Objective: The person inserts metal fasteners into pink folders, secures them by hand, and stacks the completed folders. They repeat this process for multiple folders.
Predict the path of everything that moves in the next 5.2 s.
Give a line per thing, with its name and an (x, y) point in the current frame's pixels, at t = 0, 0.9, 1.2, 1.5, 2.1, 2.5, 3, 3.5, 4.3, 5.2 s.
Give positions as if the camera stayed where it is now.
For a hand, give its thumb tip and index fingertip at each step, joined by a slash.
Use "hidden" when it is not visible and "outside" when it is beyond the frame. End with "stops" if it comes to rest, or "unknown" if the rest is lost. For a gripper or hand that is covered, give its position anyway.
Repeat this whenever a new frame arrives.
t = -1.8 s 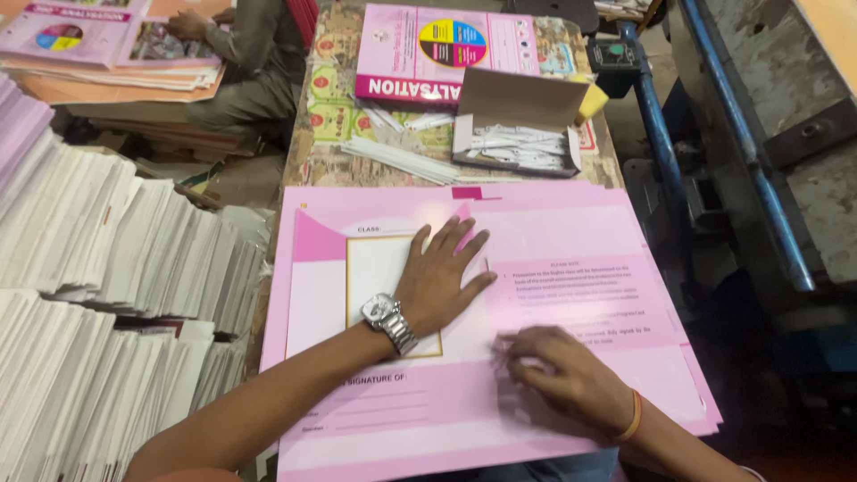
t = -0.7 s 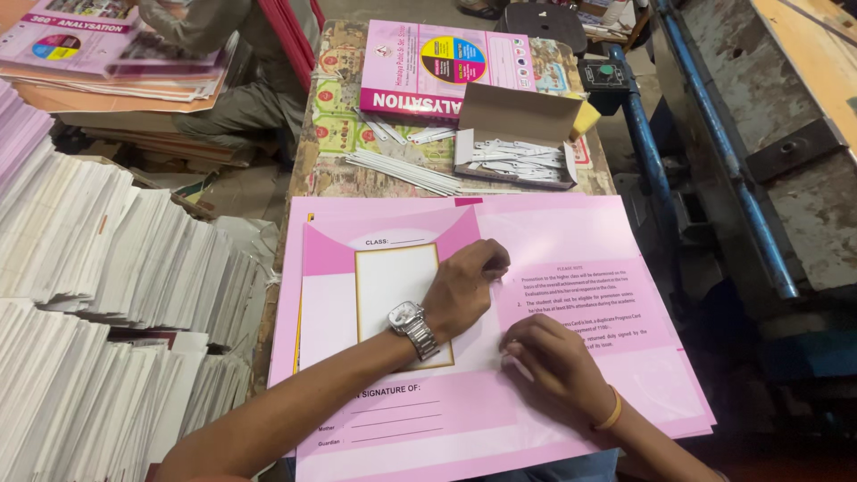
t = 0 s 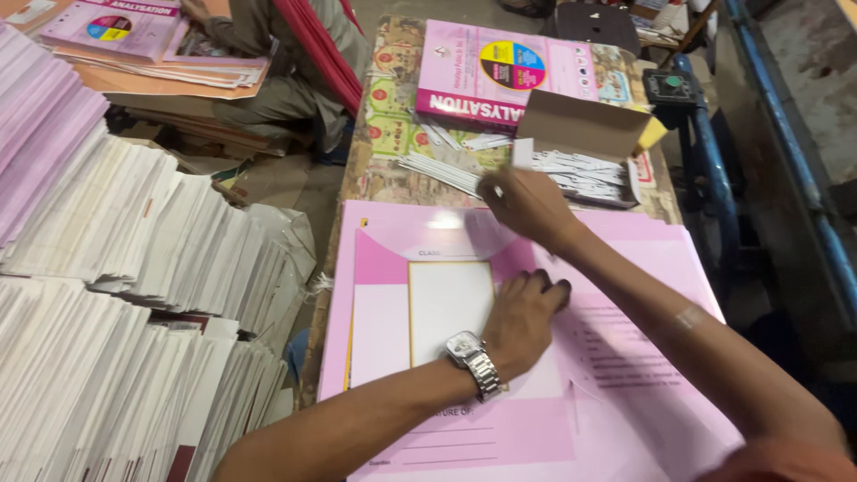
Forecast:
flat metal fastener bar: (487, 141) (534, 245) (553, 289) (555, 297) (562, 301) (558, 307) (583, 317) (573, 333) (569, 342) (581, 358)
left hand: (547, 308)/(560, 299) (522, 243)/(503, 209) (554, 291)/(562, 281) (553, 288)/(559, 283) (559, 296)/(561, 286) (554, 289)/(557, 275) (550, 309)/(546, 293) (547, 308)/(552, 300) (552, 321)/(549, 307) (574, 364)/(584, 354)
right hand: (485, 192)/(485, 192) (544, 264)/(550, 264) (565, 303)/(564, 293) (563, 307)/(561, 299) (564, 313)/(566, 303) (561, 331)/(566, 323) (585, 319)/(588, 295) (577, 335)/(575, 331) (570, 333)/(575, 339) (587, 359)/(581, 355)

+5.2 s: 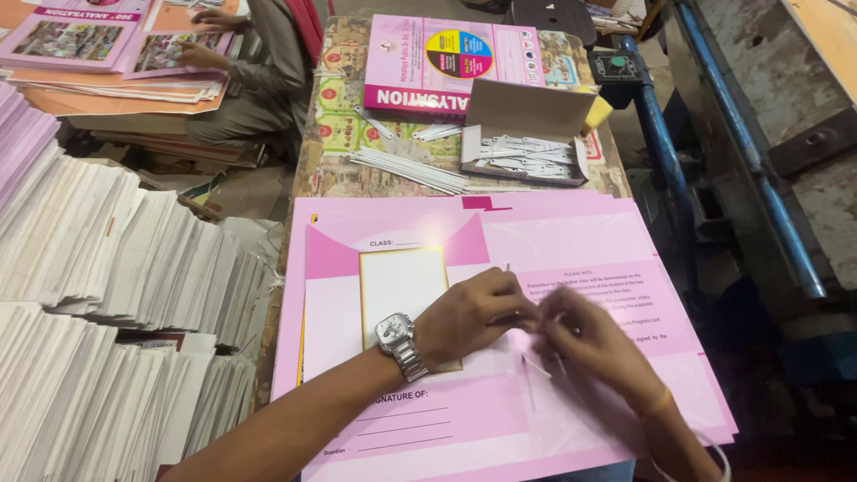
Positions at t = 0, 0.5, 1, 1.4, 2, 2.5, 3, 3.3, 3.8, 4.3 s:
flat metal fastener bar: (533, 325) (532, 322) (532, 325) (523, 335) (522, 340) (523, 342) stops
left hand: (524, 331)/(532, 320) (519, 327)/(536, 313) (520, 328)/(533, 318) (513, 335)/(533, 305) (513, 335)/(512, 327) (518, 344)/(522, 339) stops
right hand: (539, 326)/(535, 323) (529, 343)/(526, 342) (529, 348)/(530, 347) (533, 353)/(536, 345) (538, 350)/(543, 330) (528, 364)/(535, 333) (529, 367)/(534, 359) (530, 372)/(532, 363) (532, 371)/(535, 365) (529, 359)/(536, 358)

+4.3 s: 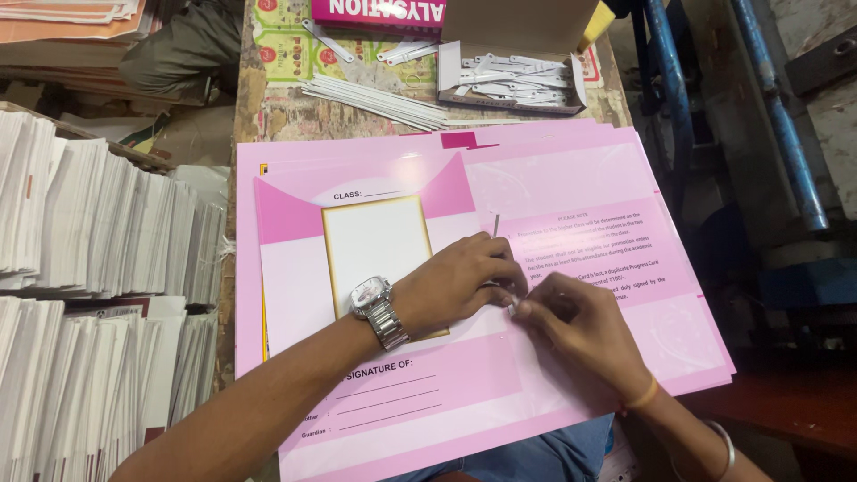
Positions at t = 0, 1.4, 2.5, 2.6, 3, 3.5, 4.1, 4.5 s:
flat metal fastener bar: (514, 305) (501, 283) stops
left hand: (509, 303)/(516, 294) (492, 235)/(489, 234) (494, 270)/(482, 209) (494, 272)/(483, 202) (483, 257)/(484, 199) stops
right hand: (517, 318)/(525, 316) (502, 301)/(528, 303) (500, 233)/(494, 232) (501, 242)/(492, 235) (497, 240)/(492, 235) (513, 257)/(503, 252) (491, 247)/(492, 232) (503, 263)/(502, 252)

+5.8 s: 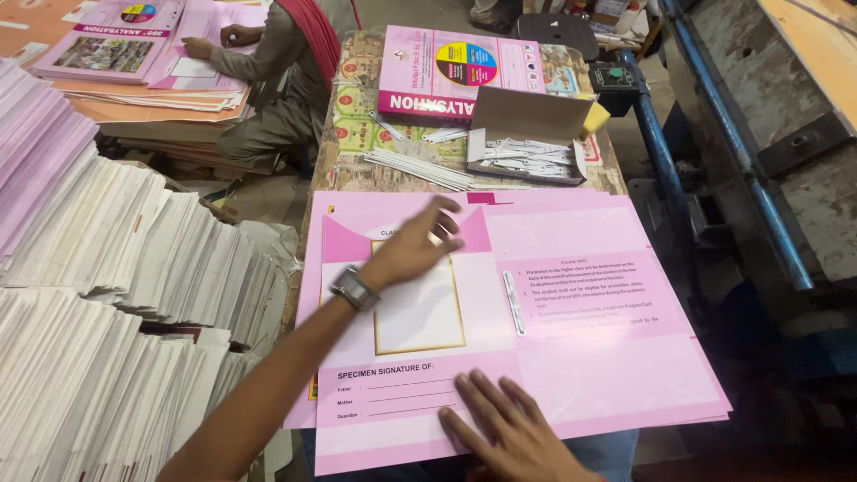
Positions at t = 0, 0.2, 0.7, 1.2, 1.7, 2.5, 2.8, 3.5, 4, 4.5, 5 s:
pink school folder: (506, 321) (506, 321) (508, 305) (635, 297) (689, 287) (588, 177) (546, 137) (466, 47) (466, 56) (459, 74) (459, 74)
left hand: (464, 246)/(458, 214) (392, 179)/(392, 160) (296, 136)/(307, 142) (498, 239)/(466, 217) (543, 301)/(541, 273) (497, 252)/(502, 253) (407, 182)/(403, 180) (400, 72)/(379, 62) (391, 104)/(370, 76) (438, 195)/(438, 197) (450, 407)/(443, 403)
right hand: (482, 462)/(454, 403) (490, 441)/(481, 416) (614, 395)/(600, 393) (675, 438)/(665, 429) (591, 411)/(619, 391) (565, 327)/(566, 320) (563, 281)/(563, 282) (546, 79)/(558, 76) (561, 87)/(574, 98) (442, 167)/(439, 161) (438, 163)/(444, 157)

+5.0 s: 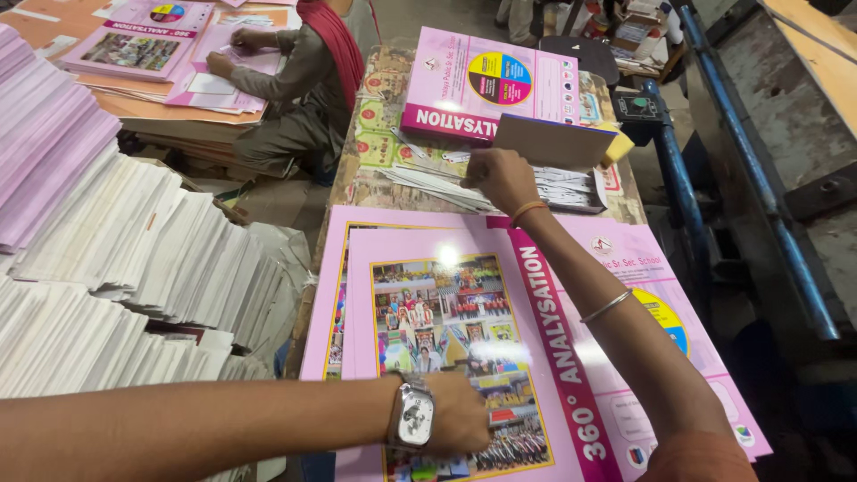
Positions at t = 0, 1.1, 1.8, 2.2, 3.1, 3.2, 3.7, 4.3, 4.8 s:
pink school folder: (536, 348) (517, 335) (517, 335) (514, 335) (518, 335) (516, 336) (520, 339) (524, 339) (517, 336)
thin white fastener strip: hidden (564, 142) (585, 311) (585, 315) (563, 320) (533, 332) (520, 332) (511, 335) (511, 322)
left hand: (463, 443)/(456, 438) (484, 216)/(477, 183) (524, 214)/(496, 196) (526, 216)/(496, 197) (528, 215)/(496, 198) (529, 216)/(495, 201) (527, 219)/(492, 205) (525, 220)/(496, 197) (523, 221)/(497, 195)
right hand: (465, 183)/(471, 178) (538, 188)/(549, 170) (570, 316)/(552, 321) (567, 317)/(550, 313) (536, 323)/(531, 319) (517, 336)/(509, 321) (522, 336)/(502, 304) (520, 360)/(513, 317) (521, 364)/(519, 348)

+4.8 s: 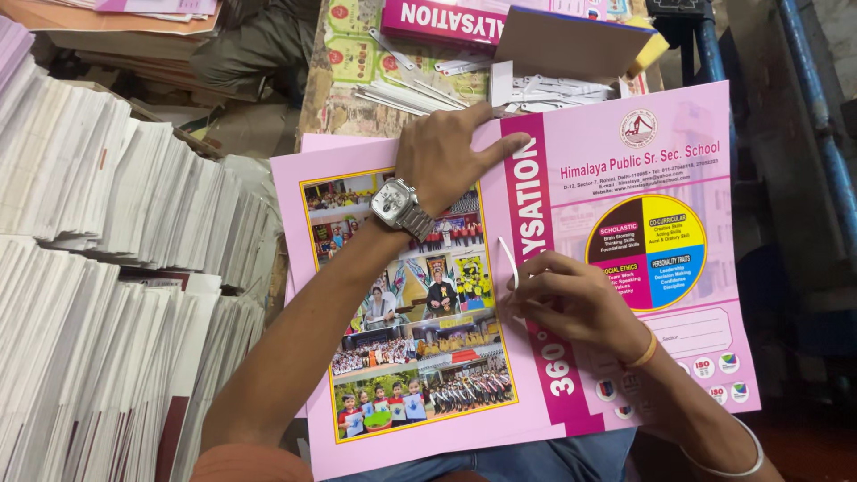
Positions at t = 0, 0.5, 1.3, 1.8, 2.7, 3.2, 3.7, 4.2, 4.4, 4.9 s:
pink school folder: (516, 274) (512, 272) (510, 233) (530, 230) (622, 142) (529, 294) (511, 299) (513, 296) (511, 296) (516, 291)
thin white fastener strip: (513, 270) (524, 267) (518, 246) (547, 238) (626, 142) (626, 142) (534, 345) (538, 288) (527, 261) (538, 290)
left hand: (530, 144)/(497, 111) (528, 144)/(490, 117) (540, 76)/(502, 56) outside/(506, 31) unknown
right hand: (521, 313)/(520, 297) (524, 306)/(529, 290) (531, 292)/(515, 262) (527, 339)/(534, 266) (633, 360)/(665, 334) (734, 419)/(834, 431) (543, 351)/(527, 330) (542, 300)/(539, 299) (538, 296)/(534, 291) (471, 84)/(463, 75)

